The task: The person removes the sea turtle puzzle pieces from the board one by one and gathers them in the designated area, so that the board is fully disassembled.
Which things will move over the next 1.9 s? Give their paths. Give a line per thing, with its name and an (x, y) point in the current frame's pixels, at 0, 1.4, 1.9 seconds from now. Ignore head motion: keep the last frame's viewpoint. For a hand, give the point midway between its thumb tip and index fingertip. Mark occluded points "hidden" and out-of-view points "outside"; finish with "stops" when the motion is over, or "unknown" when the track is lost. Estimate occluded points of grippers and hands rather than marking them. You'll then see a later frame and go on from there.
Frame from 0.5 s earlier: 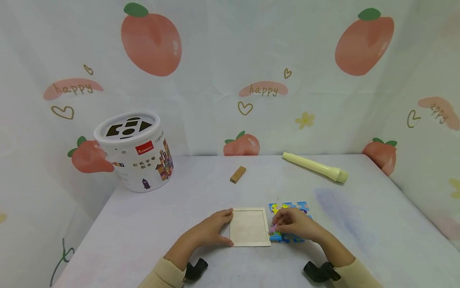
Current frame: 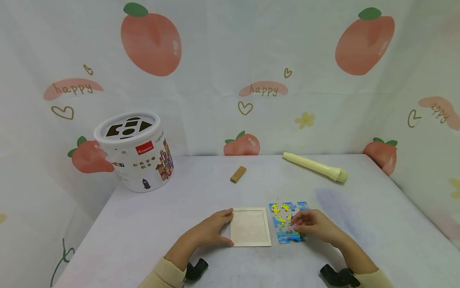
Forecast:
pink, green and blue puzzle piece: (297, 230) (315, 235) (315, 235)
right hand: (291, 227) (317, 239) (314, 238)

